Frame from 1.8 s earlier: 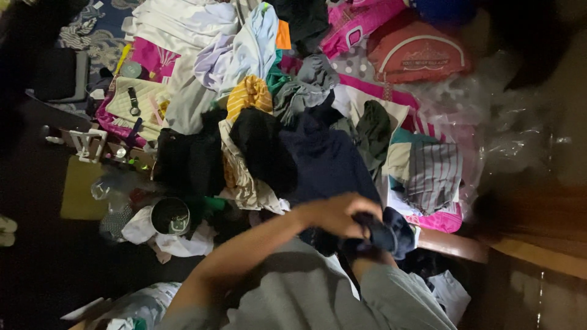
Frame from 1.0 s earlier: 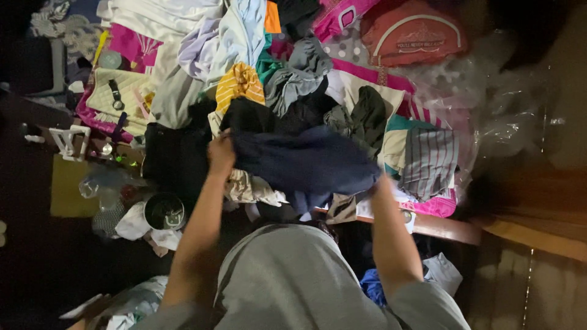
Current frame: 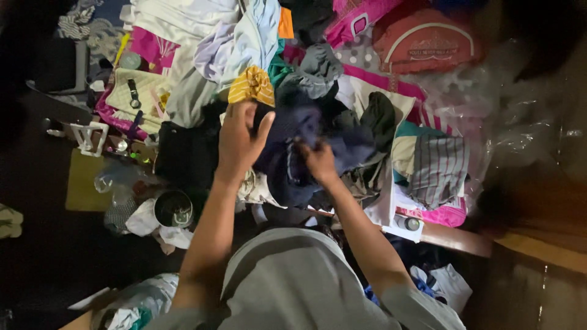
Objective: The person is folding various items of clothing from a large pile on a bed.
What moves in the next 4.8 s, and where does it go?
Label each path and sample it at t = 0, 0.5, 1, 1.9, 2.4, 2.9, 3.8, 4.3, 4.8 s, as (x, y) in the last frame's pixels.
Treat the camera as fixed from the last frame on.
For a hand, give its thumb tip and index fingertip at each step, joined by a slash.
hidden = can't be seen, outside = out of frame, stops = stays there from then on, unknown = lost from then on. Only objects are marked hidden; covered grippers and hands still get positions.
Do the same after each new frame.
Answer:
navy blue pants: (307, 154) (301, 148) (305, 152) (302, 151) (311, 159) (296, 164) (303, 181) (308, 173) (310, 177)
left hand: (275, 117)/(262, 111) (275, 140)/(270, 137) (254, 122)/(264, 129) (356, 197)/(353, 181) (346, 179)/(337, 175) (243, 139)/(237, 134) (276, 170)/(273, 164) (298, 172)/(296, 163) (292, 172)/(296, 148)
right hand: (304, 145)/(303, 144) (322, 127)/(315, 130) (357, 129)/(362, 130) (322, 139)/(318, 134) (333, 142)/(326, 138) (337, 153)/(329, 146) (326, 168)/(314, 151) (306, 175)/(303, 157) (304, 165)/(310, 155)

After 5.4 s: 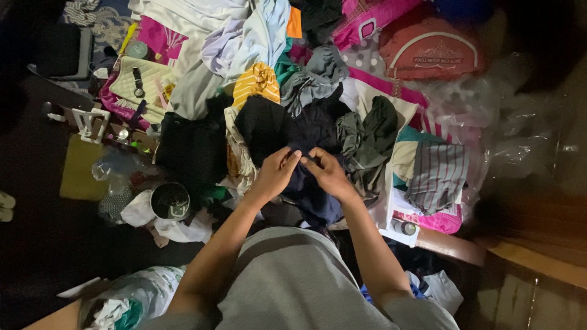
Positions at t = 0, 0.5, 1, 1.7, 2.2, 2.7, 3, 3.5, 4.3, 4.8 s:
navy blue pants: (310, 182) (306, 177) (312, 172) (329, 156) (345, 154) (317, 168) (280, 171) (270, 166) (298, 172) (308, 176)
left hand: (298, 154)/(292, 164) (275, 146)/(270, 152) (302, 175)/(285, 136) (340, 180)/(338, 161) (342, 199)/(344, 161) (273, 133)/(268, 132) (173, 134)/(173, 133) (210, 129)/(196, 111) (264, 158)/(258, 144) (274, 180)/(265, 167)
right hand: (304, 159)/(309, 163) (317, 148)/(324, 155) (332, 139)/(335, 147) (316, 154)/(309, 145) (313, 161)/(310, 146) (318, 173)/(319, 147) (398, 139)/(398, 129) (318, 163)/(319, 154) (329, 150)/(326, 140) (330, 188)/(339, 178)

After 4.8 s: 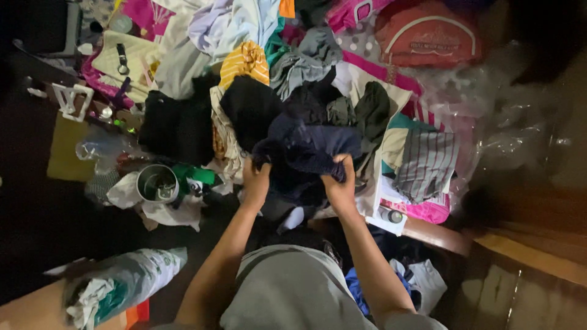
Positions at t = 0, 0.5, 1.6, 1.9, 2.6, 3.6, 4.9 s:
navy blue pants: (303, 160) (300, 184) (255, 280) (275, 275) (280, 290) (306, 310) (259, 238)
left hand: (268, 163)/(259, 150) (259, 210)/(250, 192) (217, 274)/(208, 258) (234, 247)/(230, 236) (214, 265)/(213, 251) (294, 323)/(305, 286) outside/(175, 280)
right hand: (324, 173)/(334, 162) (306, 220)/(313, 204) (310, 291)/(324, 266) (328, 265)/(338, 259) (347, 303)/(355, 297) (323, 304)/(341, 288) (294, 241)/(303, 213)

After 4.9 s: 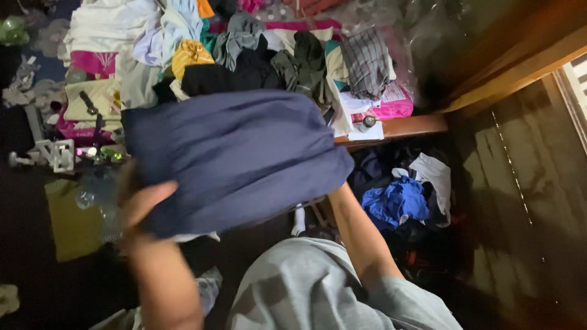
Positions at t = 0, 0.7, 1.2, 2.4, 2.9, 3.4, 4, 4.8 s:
navy blue pants: (238, 160) (235, 182) (290, 182) (280, 186) (281, 186) (289, 195) (285, 184) (245, 161)
left hand: (186, 202)/(165, 150) (82, 217)/(56, 179) (244, 198)/(248, 181) (273, 168)/(282, 166) (271, 167)/(282, 170) (283, 208)/(284, 198) (291, 194)/(272, 180) (235, 214)/(227, 203)
right hand: (278, 178)/(279, 160) (336, 154)/(311, 140) (379, 145)/(342, 125) (283, 189)/(296, 180) (295, 185)/(293, 178) (324, 162)/(300, 166) (301, 176)/(292, 181) (253, 160)/(248, 140)

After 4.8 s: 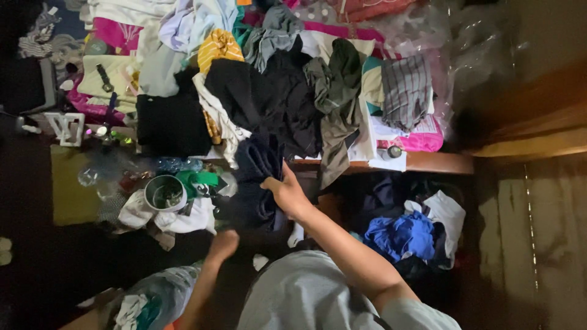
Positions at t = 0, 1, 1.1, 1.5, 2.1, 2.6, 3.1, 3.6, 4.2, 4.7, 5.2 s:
navy blue pants: (257, 182) (274, 180) (286, 171) (268, 153) (231, 142) (229, 154) (152, 133) (156, 145) (153, 126) stops
black garment: (271, 101) (271, 101) (271, 101) (271, 101) (271, 101) (271, 101) (271, 101) (271, 101) (271, 101) (253, 109) (261, 117)
left hand: (237, 218)/(231, 204) (307, 162)/(300, 143) (302, 156)/(296, 138) (263, 149)/(255, 140) (219, 139)/(215, 142) (214, 153)/(197, 156) (157, 151)/(147, 163) (161, 158)/(145, 175) (240, 134)/(234, 124) (283, 121)/(285, 128) (226, 143)/(217, 136)
right hand: (264, 182)/(264, 158) (321, 168)/(316, 162) (307, 161)/(307, 150) (268, 144)/(284, 143) (238, 119)/(237, 112) (242, 135)/(242, 132) (180, 115)/(177, 96) (265, 156)/(268, 158) (279, 149)/(278, 152) (310, 126)/(297, 135) (301, 135)/(300, 144)

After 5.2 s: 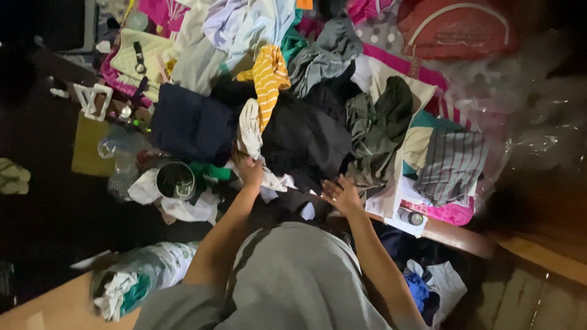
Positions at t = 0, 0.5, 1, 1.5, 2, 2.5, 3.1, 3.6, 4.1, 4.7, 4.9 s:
yellow striped garment: (267, 77) (261, 77) (269, 60) (282, 42) outside stops
pale blue and teal jersey with orange trim: (267, 25) (267, 25) (267, 25) (267, 25) (267, 25) (289, 28) (308, 84) (314, 109) (342, 132) (380, 175) (394, 203)
left hand: (261, 158)/(254, 149) (277, 132)/(252, 118) (288, 107)/(289, 98) (283, 100)/(282, 97) (249, 78)/(241, 59) (311, 96)/(313, 89) (295, 106)/(292, 113) (307, 129)/(297, 123) (356, 170)/(366, 144) (453, 277)/(464, 278) (446, 295)/(454, 300)
right hand: (342, 175)/(337, 179) (330, 181)/(326, 188) (321, 155)/(314, 154) (334, 156)/(339, 158) (341, 163)/(340, 166) (346, 131)/(343, 134) (325, 132)/(338, 122) (346, 154)/(341, 154) (402, 173)/(396, 188) (381, 169)/(380, 159) (381, 158)/(379, 150)

